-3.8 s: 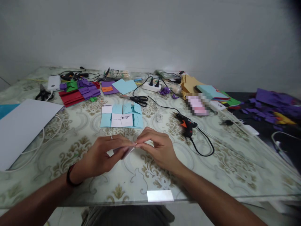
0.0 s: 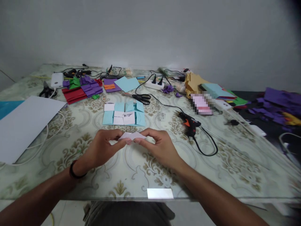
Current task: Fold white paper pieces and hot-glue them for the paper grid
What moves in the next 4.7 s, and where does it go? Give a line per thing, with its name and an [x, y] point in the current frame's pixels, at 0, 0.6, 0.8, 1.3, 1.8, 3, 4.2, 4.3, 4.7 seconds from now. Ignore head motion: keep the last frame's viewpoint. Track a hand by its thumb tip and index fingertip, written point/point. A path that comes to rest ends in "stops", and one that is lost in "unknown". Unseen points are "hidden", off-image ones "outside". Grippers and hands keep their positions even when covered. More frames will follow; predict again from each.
small folded white paper: [132, 136] [131, 142] [130, 143] [129, 142] [129, 141] [132, 144] [132, 135] [132, 135] [132, 139]
right hand: [135, 139]/[135, 142] [136, 142]/[135, 144] [136, 143]/[137, 145] [133, 144]/[133, 146] [135, 142]/[138, 144] [136, 144]/[136, 146] [141, 136]/[136, 135] [140, 137]/[136, 135] [139, 139]/[138, 141]

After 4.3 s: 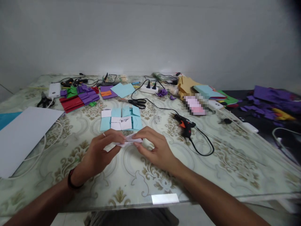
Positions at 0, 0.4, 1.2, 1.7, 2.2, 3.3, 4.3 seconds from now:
small folded white paper: [128, 141] [128, 145] [129, 151] [129, 143] [127, 149] stops
left hand: [122, 142]/[124, 144] [124, 144]/[123, 150] [126, 149]/[129, 152] [122, 145]/[125, 149] [123, 146]/[125, 148] [121, 147]/[122, 151] [127, 150]/[129, 153]
right hand: [136, 142]/[132, 140] [135, 144]/[134, 146] [132, 149]/[133, 150] [136, 145]/[135, 145] [133, 147]/[133, 148] [135, 146]/[135, 149] [131, 149]/[132, 151]

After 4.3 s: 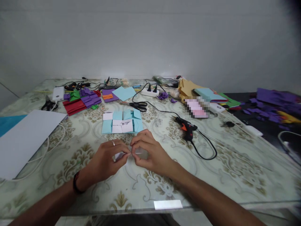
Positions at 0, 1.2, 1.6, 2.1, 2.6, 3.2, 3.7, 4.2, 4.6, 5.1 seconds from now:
small folded white paper: [128, 154] [131, 151] [128, 144] [130, 146] [130, 145] [129, 145] [128, 144] stops
left hand: [128, 153]/[130, 156] [126, 151]/[130, 144] [124, 145]/[127, 142] [124, 155]/[130, 142] [128, 157]/[128, 146] [127, 153]/[127, 148] [126, 151]/[123, 149] [125, 148]/[122, 150] [125, 148]/[121, 151] [126, 150]/[126, 150]
right hand: [132, 153]/[133, 154] [133, 149]/[136, 145] [137, 144]/[134, 147] [140, 142]/[137, 146] [138, 146]/[132, 144] [134, 146]/[130, 144] [135, 146]/[132, 144] [133, 148]/[132, 146] [133, 148]/[135, 147] [134, 148]/[136, 147]

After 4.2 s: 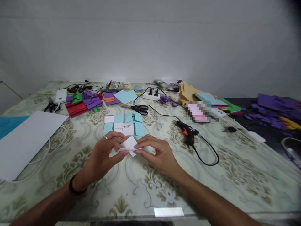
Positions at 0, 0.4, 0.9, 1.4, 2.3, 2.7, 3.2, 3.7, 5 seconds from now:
left hand: [127, 151]/[124, 154] [126, 152]/[123, 155] [127, 153]/[128, 154] [128, 152]/[127, 155] [128, 158]/[128, 135] [123, 144]/[122, 138] [124, 146]/[124, 146] [126, 147]/[128, 151] [126, 147]/[126, 153]
right hand: [135, 152]/[134, 150] [135, 152]/[137, 150] [135, 152]/[138, 151] [134, 152]/[134, 153] [140, 145]/[138, 143] [140, 145]/[136, 141] [139, 147]/[137, 149] [136, 147]/[137, 136] [136, 147]/[134, 140]

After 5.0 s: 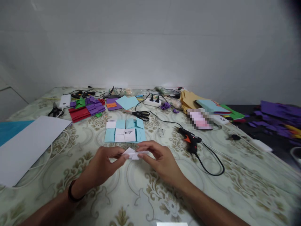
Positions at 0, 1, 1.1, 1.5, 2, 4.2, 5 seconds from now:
small folded white paper: [133, 154] [132, 163] [131, 164] [132, 162] [130, 158] hidden [132, 153]
left hand: [128, 154]/[128, 160] [133, 164]/[134, 163] [134, 165]/[135, 163] [131, 162]/[134, 163] [127, 157]/[128, 158] unknown
right hand: [138, 154]/[136, 147] [137, 161]/[135, 163] [137, 161]/[134, 163] [137, 159]/[135, 162] [138, 155]/[136, 158] [147, 155]/[146, 158] [138, 150]/[139, 151]

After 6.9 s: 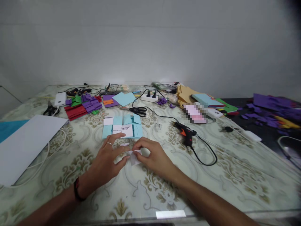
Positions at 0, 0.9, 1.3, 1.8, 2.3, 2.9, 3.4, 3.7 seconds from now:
small folded white paper: [132, 156] [129, 160] [130, 157] [131, 159] [129, 162] [129, 152] [129, 159] [129, 161]
left hand: [125, 152]/[129, 150] [121, 151]/[122, 157] [121, 150]/[123, 154] [124, 153]/[127, 157] [125, 157]/[128, 160] [119, 153]/[123, 157] [123, 155]/[126, 157] [127, 157]/[129, 164]
right hand: [137, 152]/[134, 153] [138, 154]/[137, 157] [137, 148]/[135, 147] [133, 157]/[132, 158] [132, 161]/[131, 162] [138, 157]/[136, 160] [137, 161]/[135, 162] [135, 163]/[134, 164]

